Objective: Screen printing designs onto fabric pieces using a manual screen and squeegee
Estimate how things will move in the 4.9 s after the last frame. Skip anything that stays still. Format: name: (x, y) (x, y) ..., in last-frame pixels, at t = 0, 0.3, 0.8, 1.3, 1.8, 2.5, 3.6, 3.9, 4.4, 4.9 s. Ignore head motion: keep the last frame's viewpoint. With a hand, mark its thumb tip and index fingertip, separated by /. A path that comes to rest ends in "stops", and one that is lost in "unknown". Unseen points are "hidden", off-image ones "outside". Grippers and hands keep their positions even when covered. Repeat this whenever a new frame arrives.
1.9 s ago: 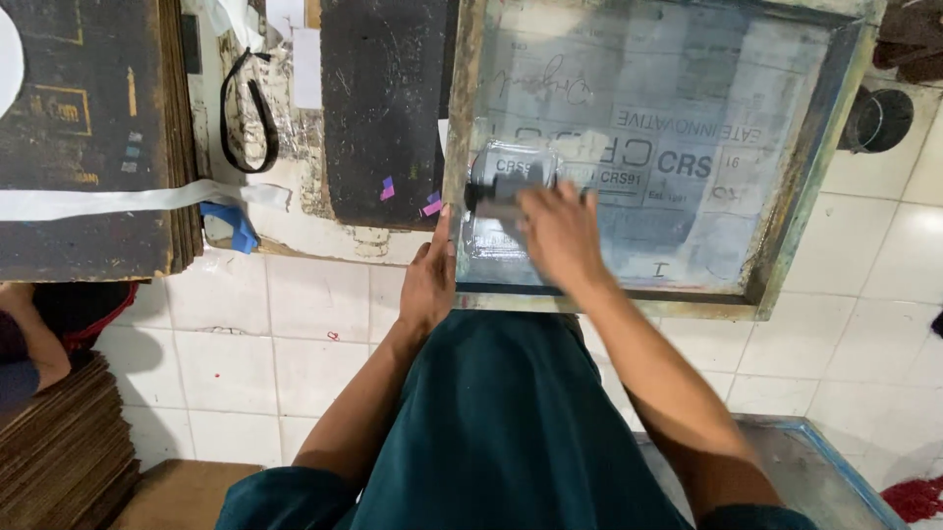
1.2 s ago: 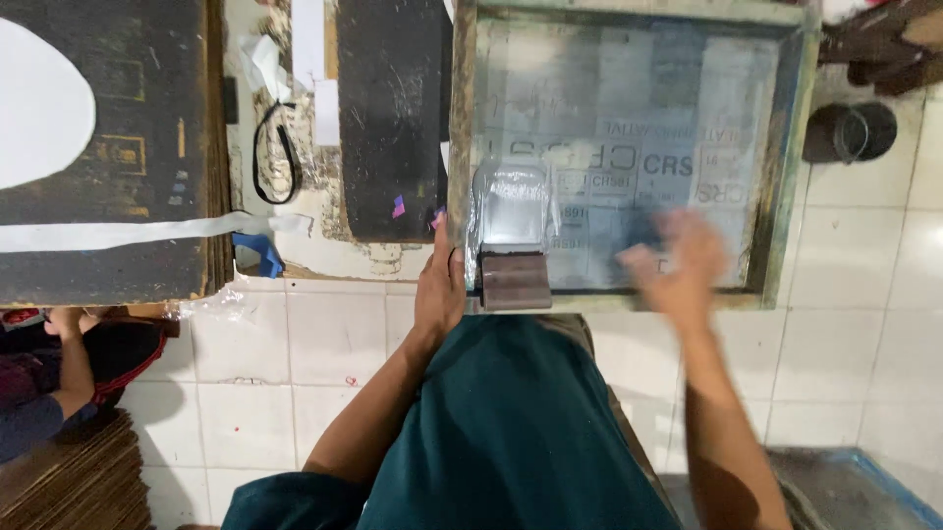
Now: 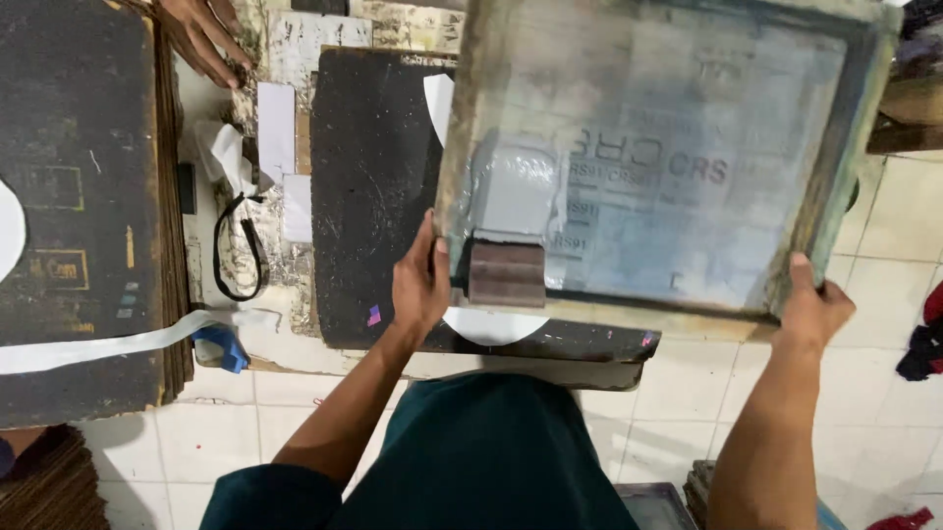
wooden screen printing frame: (656, 162) (631, 115) (630, 101) (630, 101) (626, 88) (622, 82) (625, 84) (623, 86) (619, 81) (618, 76)
small brown squeegee: (507, 274) (507, 246) (508, 235) (508, 236) (507, 219) (511, 90) (510, 114) (505, 163) (511, 99) (504, 232)
left hand: (441, 245)/(430, 210) (441, 221)/(426, 190) (443, 205)/(426, 176) (443, 207)/(427, 177) (453, 204)/(428, 170) (453, 200)/(425, 163) (456, 205)/(426, 161) (453, 211)/(427, 160) (452, 214)/(425, 161) (447, 198)/(429, 168)
right hand: (803, 255)/(819, 301) (796, 208)/(820, 233) (793, 193)/(811, 228) (788, 198)/(813, 237) (637, 208)/(669, 172) (531, 114)/(524, 86) (530, 140)/(520, 113) (524, 181)/(516, 159) (521, 122)/(526, 96) (533, 263)/(536, 216)

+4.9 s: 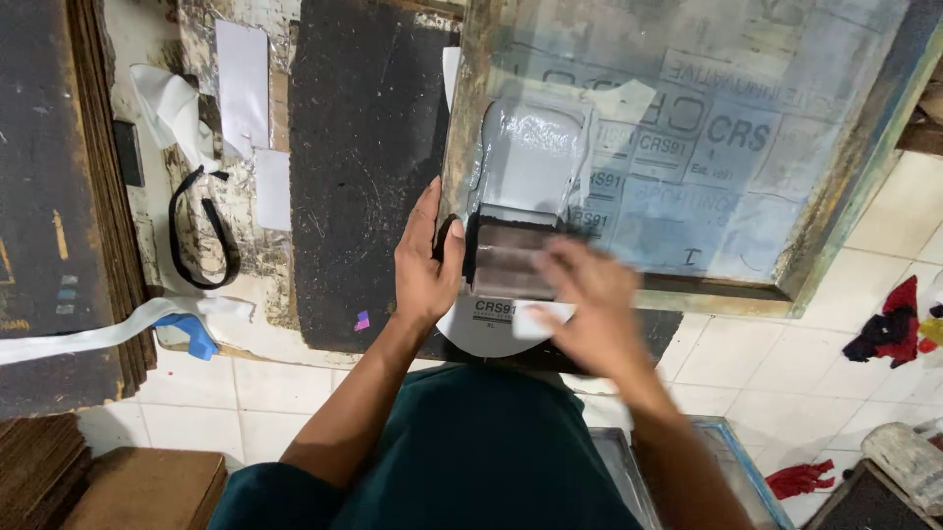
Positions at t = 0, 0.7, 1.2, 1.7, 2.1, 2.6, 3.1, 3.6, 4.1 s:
wooden screen printing frame: (690, 115) (769, 215) outside outside (683, 379) (620, 297) (627, 300) (625, 302) (628, 312)
small brown squeegee: (514, 259) (557, 324) outside outside (483, 416) (466, 391) (470, 390) (469, 388) (470, 396)
left hand: (455, 229)/(435, 185) (505, 322)/(497, 280) (623, 517)/(633, 481) outside/(585, 499) (426, 439)/(426, 401) (414, 397)/(402, 358) (419, 391)/(406, 353) (420, 389)/(405, 352) (422, 394)/(408, 359)
right hand: (542, 299)/(553, 247) (823, 378)/(808, 382) unknown

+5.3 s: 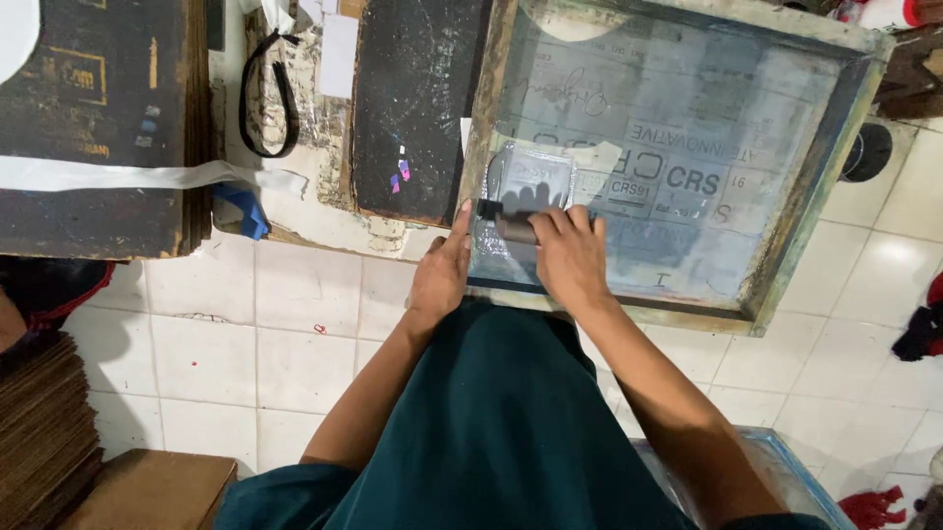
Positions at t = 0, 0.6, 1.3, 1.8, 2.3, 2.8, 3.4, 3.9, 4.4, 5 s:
wooden screen printing frame: (660, 159) (668, 157) (669, 164) (663, 165) (664, 174) (755, 192) (794, 126) outside outside (822, 31)
small brown squeegee: (523, 225) (533, 191) (524, 252) (535, 186) (519, 288) (594, 298) (590, 240) (545, 122) (555, 136) (640, 149)
left hand: (468, 245)/(469, 205) (471, 244)/(471, 204) (473, 245)/(472, 206) (470, 247)/(465, 208) (467, 252)/(445, 214) (559, 263)/(553, 223) (547, 164)/(545, 122) (489, 58)/(467, 27) (505, 54)/(487, 20) (619, 45)/(613, 2)
right hand: (539, 239)/(535, 220) (538, 206)/(539, 197) (535, 265)/(535, 251) (555, 209)/(538, 187) (742, 264)/(783, 263) (845, 316)/(836, 332) (880, 325)/(867, 349) (850, 119)/(866, 155) (841, 132)/(870, 166) (891, 245)/(881, 285)

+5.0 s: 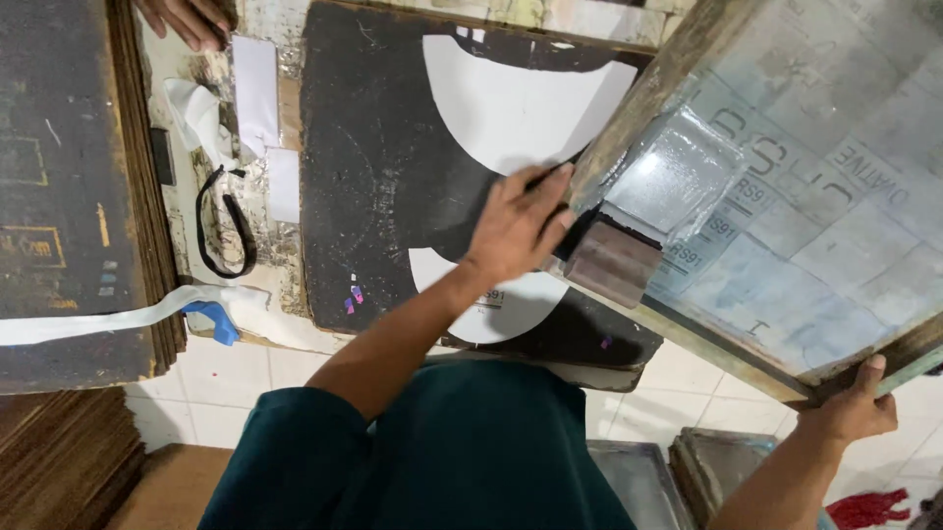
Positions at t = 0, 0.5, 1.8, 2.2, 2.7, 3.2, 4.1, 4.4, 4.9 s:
wooden screen printing frame: (810, 165) (800, 172) (800, 139) (677, 82) (676, 91) (676, 89) (662, 90) stops
small brown squeegee: (613, 261) (603, 263) (594, 256) (506, 228) (510, 235) (509, 231) (512, 200) (525, 80) (528, 83)
left hand: (569, 213)/(565, 159) (565, 202)/(568, 147) (515, 225)/(514, 183) (434, 206)/(411, 166) (454, 220)/(418, 170) (449, 214)/(421, 170) (450, 210)/(423, 164) stops
right hand: (882, 361)/(868, 399) (862, 370)/(851, 401) (921, 320)/(927, 320) (835, 220)/(857, 253) (833, 223)/(857, 255) (831, 225)/(847, 270) (518, 224)/(515, 191) (547, 114)/(541, 80) (550, 119)/(541, 86)

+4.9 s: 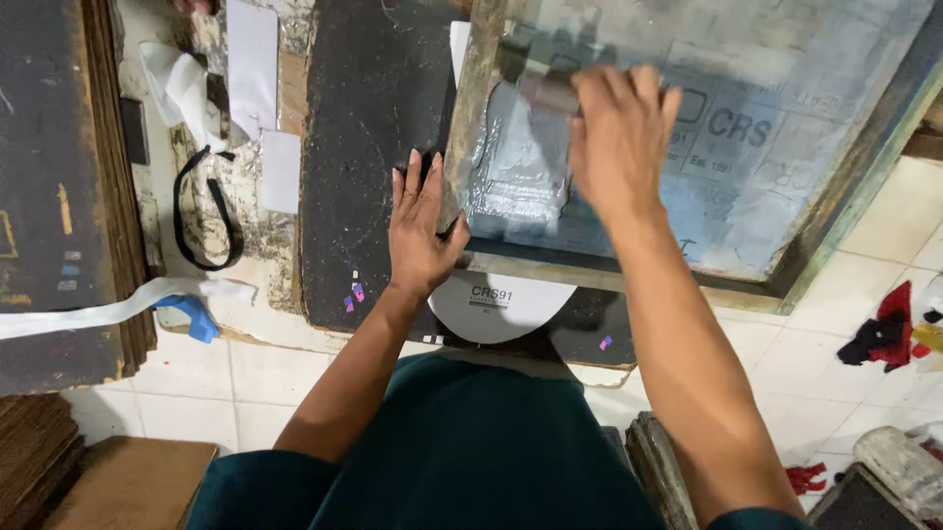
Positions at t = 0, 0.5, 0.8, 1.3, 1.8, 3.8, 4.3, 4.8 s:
wooden screen printing frame: (695, 106) (689, 107) (693, 108) (686, 103) (690, 105) outside outside (770, 483)
small brown squeegee: (557, 91) (557, 81) (531, 188) (538, 128) (518, 240) outside outside (569, 467)
left hand: (458, 213)/(435, 163) (460, 211)/(438, 160) (460, 216)/(439, 160) (456, 223)/(435, 161) (461, 204)/(440, 162) outside outside (526, 526)/(540, 481)
right hand: (575, 129)/(571, 96) (575, 122)/(568, 95) (548, 200)/(536, 183) (555, 150)/(557, 129) (531, 284)/(537, 230) unknown

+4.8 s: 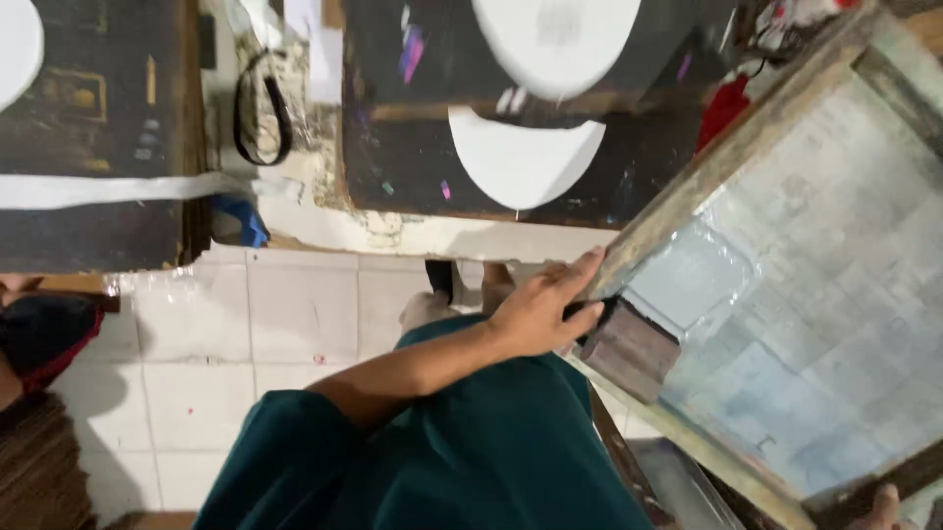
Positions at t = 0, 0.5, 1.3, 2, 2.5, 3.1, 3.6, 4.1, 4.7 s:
wooden screen printing frame: (840, 280) (673, 182) (636, 147) (638, 143) (652, 133) stops
small brown squeegee: (632, 350) (517, 284) (511, 264) (514, 258) (525, 244) (529, 174) (528, 189) (526, 193) (527, 183)
left hand: (599, 315)/(604, 256) (478, 268)/(461, 217) (469, 253)/(450, 205) (474, 246)/(451, 205) (474, 232)/(473, 195) stops
right hand: (906, 475)/(884, 513) (789, 286)/(800, 303) (757, 237)/(778, 274) (754, 233)/(789, 240) (526, 270)/(522, 242) (543, 190)/(533, 177) (539, 200)/(528, 189) (534, 200)/(526, 191) (536, 197)/(537, 186)

